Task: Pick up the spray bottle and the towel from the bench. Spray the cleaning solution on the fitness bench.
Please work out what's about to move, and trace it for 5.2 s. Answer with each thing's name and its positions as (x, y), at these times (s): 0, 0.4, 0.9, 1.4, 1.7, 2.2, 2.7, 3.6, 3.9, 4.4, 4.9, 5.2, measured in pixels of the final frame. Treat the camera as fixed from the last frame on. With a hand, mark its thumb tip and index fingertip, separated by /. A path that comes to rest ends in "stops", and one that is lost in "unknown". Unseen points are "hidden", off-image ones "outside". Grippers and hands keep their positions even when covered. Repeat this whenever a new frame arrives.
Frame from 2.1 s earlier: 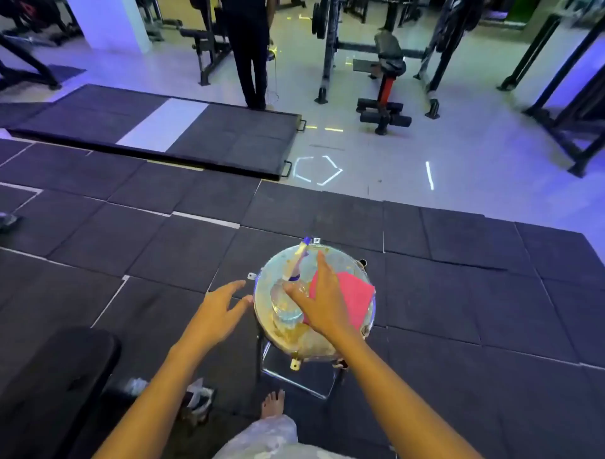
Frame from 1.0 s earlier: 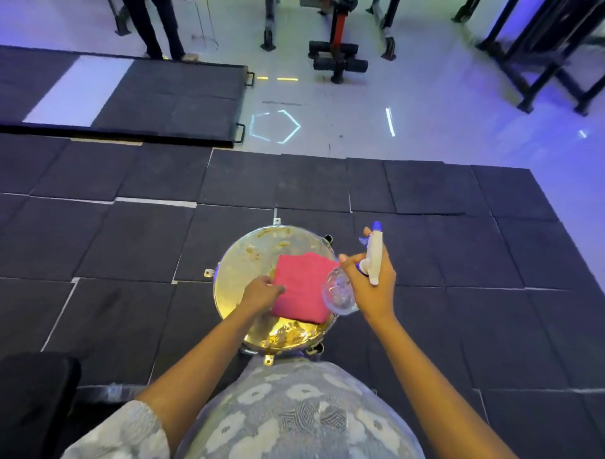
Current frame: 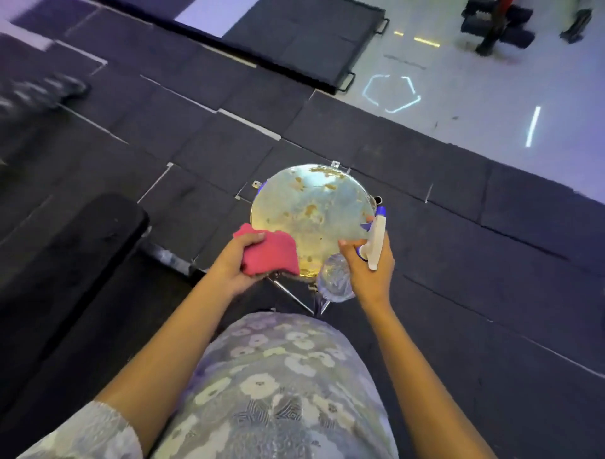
clear spray bottle with white and blue trigger: (350, 265) (224, 272) outside outside outside (25, 326) (67, 279) (78, 308) (43, 304) outside outside outside
pink towel: (268, 252) (146, 304) outside outside outside outside outside outside outside outside outside outside
left hand: (267, 238)/(267, 238) (127, 287)/(134, 292) outside outside outside (5, 331)/outside (46, 281)/(40, 268) (38, 317)/(36, 304) (20, 327)/(16, 316) outside outside outside
right hand: (342, 239)/(361, 222) (202, 252)/(213, 241) outside outside outside (8, 326)/(17, 325) (52, 268)/(54, 260) (68, 309)/(59, 301) (24, 304)/(25, 299) outside outside outside

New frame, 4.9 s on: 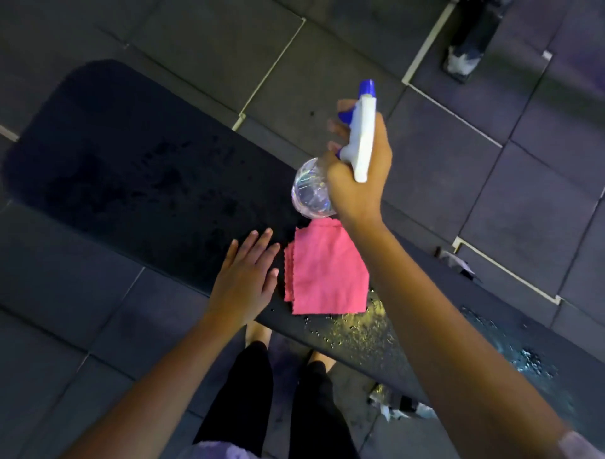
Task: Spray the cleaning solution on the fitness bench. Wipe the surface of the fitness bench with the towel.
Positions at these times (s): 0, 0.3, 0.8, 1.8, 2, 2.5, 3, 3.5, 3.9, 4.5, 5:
clear spray bottle with white and blue trigger: (329, 168) (292, 166) (284, 167) stops
pink towel: (327, 269) (327, 269) (327, 269) (369, 263) (371, 266) (423, 292) (414, 282) (460, 310) (480, 313) (520, 345) (505, 336)
left hand: (275, 267)/(277, 240) (274, 275)/(277, 248) (290, 278)/(292, 257) (316, 271)/(317, 245) (324, 279)/(322, 250) (346, 301)/(348, 272) (360, 301)/(358, 273) (399, 309)/(400, 281) (417, 323)/(416, 294) (415, 325)/(415, 292) (447, 342)/(449, 309)
right hand: (332, 165)/(342, 117) (286, 165)/(297, 114) (335, 232)/(357, 198) (328, 257)/(356, 223) (343, 261)/(357, 228) (408, 285)/(428, 257) (390, 269)/(399, 239) (443, 301)/(459, 272) (471, 298)/(482, 272) (509, 331)/(526, 309) (484, 318)/(497, 293)

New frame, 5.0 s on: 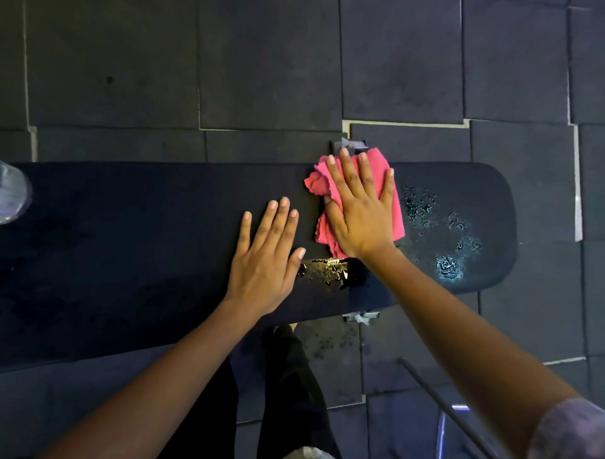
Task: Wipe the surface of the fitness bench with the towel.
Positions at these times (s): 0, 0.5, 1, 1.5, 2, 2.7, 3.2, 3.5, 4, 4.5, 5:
pink towel: (355, 202) (411, 198) (400, 204) (450, 198) (456, 200) (500, 229) (466, 257) (477, 240) (472, 261) (506, 243) (464, 245)
left hand: (298, 247)/(289, 210) (328, 253)/(320, 217) (354, 246)/(345, 211) (398, 245)/(387, 210) (403, 252)/(397, 215) (403, 252)/(398, 215) (402, 251)/(396, 216) (401, 252)/(396, 215) (406, 252)/(396, 215) (403, 252)/(396, 215) (395, 253)/(394, 223)
right hand: (329, 196)/(334, 159) (398, 186)/(411, 153) (374, 200)/(379, 163) (436, 185)/(445, 154) (431, 192)/(435, 159) (503, 219)/(529, 203) (439, 262)/(462, 234) (459, 237)/(478, 206) (450, 257)/(477, 232) (501, 250)/(527, 233) (447, 245)/(464, 211)

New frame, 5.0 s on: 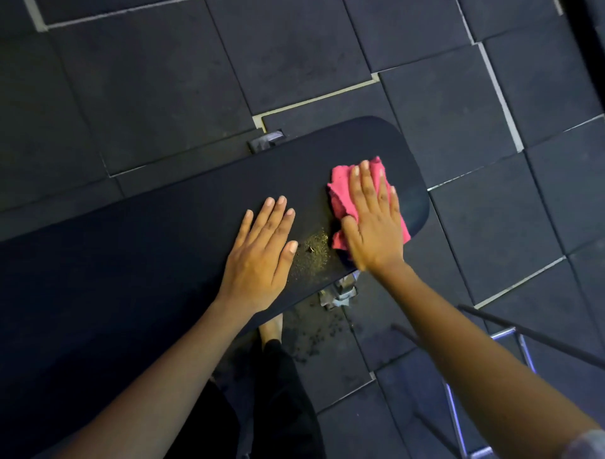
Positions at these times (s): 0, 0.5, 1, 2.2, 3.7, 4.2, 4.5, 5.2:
pink towel: (367, 205) (324, 236) (280, 249) (223, 279) (206, 293) (207, 296) (186, 322) (118, 237)
left hand: (292, 240)/(287, 210) (245, 285)/(238, 249) (221, 287)/(210, 250) (172, 303)/(157, 262) (133, 317)/(132, 281) (126, 335)/(116, 295) (105, 365)/(84, 323) (97, 364)/(87, 323)
right hand: (350, 211)/(357, 171) (308, 244)/(317, 200) (259, 267)/(267, 218) (191, 303)/(204, 254) (176, 318)/(185, 265) (183, 305)/(200, 257) (148, 354)/(176, 296) (71, 249)/(88, 194)

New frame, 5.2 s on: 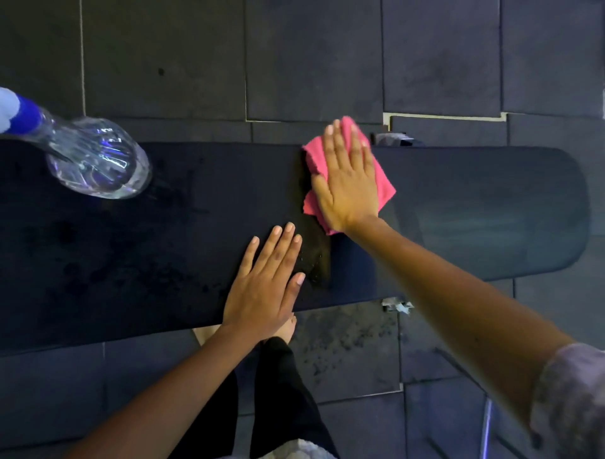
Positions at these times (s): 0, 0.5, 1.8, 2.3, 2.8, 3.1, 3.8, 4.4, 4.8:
pink towel: (347, 175) (315, 256) (305, 268) (169, 281) (214, 183) (190, 227) (202, 197) (202, 265) (181, 334)
left hand: (298, 271)/(294, 235) (267, 254)/(259, 218) (197, 270)/(192, 235) (152, 266)/(159, 232) (146, 259)/(142, 226) (150, 261)/(144, 228) stops
right hand: (317, 171)/(333, 131) (300, 290)/(277, 248) (289, 269)/(315, 230) (195, 272)/(201, 231) (201, 178)/(199, 139) (187, 243)/(179, 204) (228, 174)/(215, 136) (199, 295)/(194, 251) (209, 317)/(177, 313)

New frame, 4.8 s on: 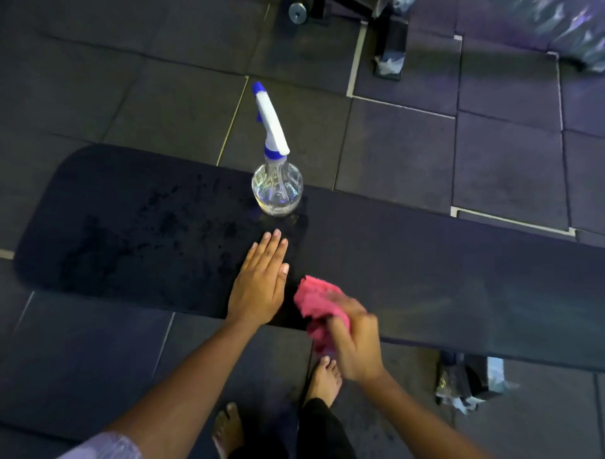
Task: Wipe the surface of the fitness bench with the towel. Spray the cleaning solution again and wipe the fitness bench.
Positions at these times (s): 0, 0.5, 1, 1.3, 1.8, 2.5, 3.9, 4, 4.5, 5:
clear spray bottle with white and blue trigger: (276, 168) (276, 168) (276, 168) (276, 168) (276, 168) (276, 168) (263, 175) (259, 176) (287, 220) (265, 268)
pink towel: (322, 310) (327, 269) (336, 275) (326, 294) (336, 280) (362, 275) (355, 229) stops
left hand: (283, 264)/(283, 241) (280, 267)/(282, 243) (277, 268)/(281, 239) (278, 267)/(281, 239) (278, 270)/(281, 240) (279, 273)/(280, 242) (238, 259)/(244, 238) (234, 257)/(241, 236) (231, 249)/(239, 231) (225, 234)/(234, 215)
right hand: (333, 310)/(307, 301) (305, 291)/(305, 261) (333, 281)/(336, 249) (306, 310)/(312, 276) (326, 287)/(330, 257) (371, 279)/(360, 255) (245, 174)/(274, 141) (239, 171)/(262, 127) (270, 199)/(278, 183) (250, 233)/(252, 234)

